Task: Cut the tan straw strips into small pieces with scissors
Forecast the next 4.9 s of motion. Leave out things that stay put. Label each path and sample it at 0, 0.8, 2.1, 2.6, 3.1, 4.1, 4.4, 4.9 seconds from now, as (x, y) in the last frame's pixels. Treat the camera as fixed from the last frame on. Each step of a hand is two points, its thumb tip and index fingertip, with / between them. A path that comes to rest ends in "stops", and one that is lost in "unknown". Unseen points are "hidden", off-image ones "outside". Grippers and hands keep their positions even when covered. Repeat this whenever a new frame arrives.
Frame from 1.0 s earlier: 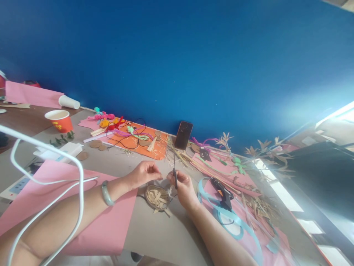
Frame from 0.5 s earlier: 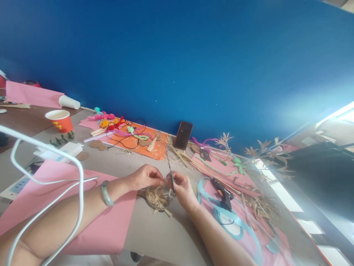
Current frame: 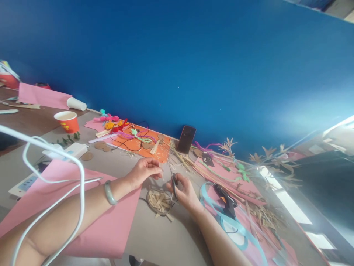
short tan straw strip: (161, 169) (160, 165) (159, 167) (160, 168) (160, 173) (161, 173) (168, 179) (164, 178)
left hand: (162, 169)/(159, 166) (160, 166)/(158, 167) (161, 169)/(161, 170) (162, 169)/(161, 172) (161, 169)/(159, 169) (162, 169)/(160, 171) (165, 181)/(165, 178) (167, 192)/(167, 181)
right hand: (168, 183)/(174, 186) (167, 186)/(178, 191) (168, 188)/(178, 190) (169, 186)/(181, 191) (170, 185)/(178, 188) (167, 184)/(179, 190) (170, 181)/(174, 186) (168, 187)/(174, 191)

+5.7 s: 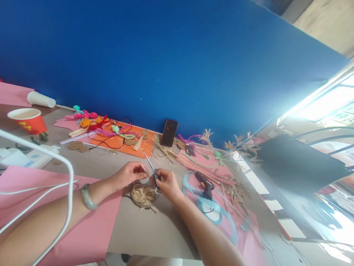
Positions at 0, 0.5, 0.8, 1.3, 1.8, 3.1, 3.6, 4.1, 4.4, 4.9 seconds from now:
short tan straw strip: (149, 177) (147, 173) (144, 164) (143, 164) (143, 165) (143, 165) (145, 165) (143, 165) stops
left hand: (149, 176)/(147, 175) (149, 172)/(147, 174) (146, 166)/(145, 168) (146, 168)/(145, 168) stops
right hand: (153, 178)/(156, 182) (154, 176)/(159, 179) (157, 182)/(163, 177) (155, 187)/(164, 180) (155, 185)/(165, 182) (155, 186)/(165, 182) (157, 178)/(167, 180) (155, 187)/(164, 182) stops

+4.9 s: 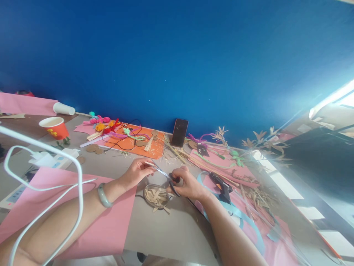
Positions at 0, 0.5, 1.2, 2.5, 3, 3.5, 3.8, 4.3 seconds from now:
black-handled scissors: (168, 177) (168, 175) (169, 175) (165, 177) (165, 179) (167, 176) (202, 151) (190, 148)
short tan straw strip: (153, 166) (154, 166) (154, 167) (160, 182) (159, 182) (160, 180) hidden hidden
left hand: (157, 170)/(156, 169) (157, 169)/(157, 170) (157, 169)/(157, 170) (151, 190)/(151, 191) (151, 190)/(150, 189) (150, 188)/(155, 187) (152, 191)/(159, 191) (153, 190)/(157, 193)
right hand: (167, 190)/(177, 186) (167, 188)/(179, 184) (168, 183)/(181, 182) (171, 184)/(174, 184) (164, 187)/(170, 185) (160, 184)/(168, 182) (193, 153)/(194, 155) (190, 155)/(192, 158)

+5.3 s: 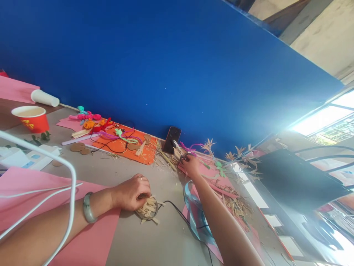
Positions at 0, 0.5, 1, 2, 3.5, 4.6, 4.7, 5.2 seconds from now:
black-handled scissors: (183, 153) (182, 157) (187, 155) (177, 171) (158, 178) (156, 179) stops
tan straw strip: hidden (177, 161) (182, 162) (169, 176) (147, 170) stops
left hand: (141, 198)/(144, 201) (141, 198)/(145, 200) (141, 198)/(146, 200) (150, 189)/(150, 189) (146, 165)/(146, 170) stops
right hand: (182, 159)/(182, 162) (179, 161)/(179, 164) (182, 161)/(184, 164) (169, 177)/(171, 179) (154, 184)/(161, 186) (154, 184)/(162, 191) stops

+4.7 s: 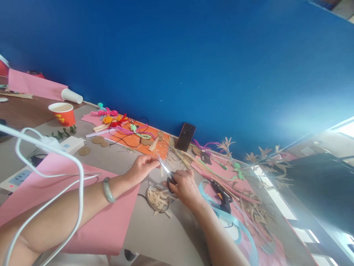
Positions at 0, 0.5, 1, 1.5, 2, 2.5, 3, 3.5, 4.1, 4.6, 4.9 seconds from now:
black-handled scissors: (169, 174) (168, 174) (171, 174) (168, 173) (168, 174) (168, 174) (169, 174) (179, 168) (170, 173) (162, 186) (162, 185)
tan straw strip: (161, 166) (161, 166) (159, 159) (156, 158) (158, 158) (158, 158) (158, 159) (163, 164) (165, 175) (164, 173) (163, 171)
left hand: (160, 162)/(161, 165) (161, 162)/(162, 165) (159, 159)/(158, 162) (157, 156)/(154, 156) (158, 158)/(154, 158) (158, 159)/(154, 158) (158, 158)/(154, 158) (163, 165)/(161, 164) (166, 175)/(163, 181) (166, 171)/(165, 177) (164, 171)/(163, 174)
right hand: (168, 179)/(174, 186) (167, 178)/(174, 186) (166, 180)/(173, 185) (165, 182)/(173, 186) (166, 181)/(175, 188) (166, 181)/(174, 188) (166, 180)/(175, 188) (169, 173)/(168, 180) (175, 177)/(174, 180) (172, 179)/(171, 184) (171, 179)/(171, 185)

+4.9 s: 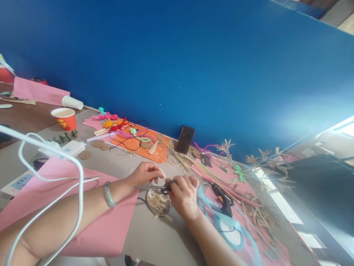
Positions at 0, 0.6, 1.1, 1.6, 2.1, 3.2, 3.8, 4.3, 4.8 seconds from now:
black-handled scissors: (161, 188) (170, 179) (171, 179) (172, 179) (172, 179) (172, 180) (173, 180) (179, 177) (174, 177)
tan straw strip: (163, 174) (158, 168) (159, 168) (160, 168) (161, 169) (161, 170) (161, 170) (158, 163) (159, 162)
left hand: (164, 174)/(163, 177) (161, 171)/(163, 174) (162, 172)/(164, 175) (162, 172)/(164, 175) (162, 173)/(163, 176) (163, 174)/(164, 177) (163, 174)/(163, 178) (159, 161)/(158, 167) (157, 159)/(156, 163)
right hand: (170, 182)/(170, 188) (168, 187)/(177, 190) (169, 188)/(178, 190) (171, 188)/(182, 190) (170, 188)/(183, 191) (171, 190)/(184, 192) (171, 188)/(185, 192) (174, 183)/(181, 186) (171, 188)/(181, 188)

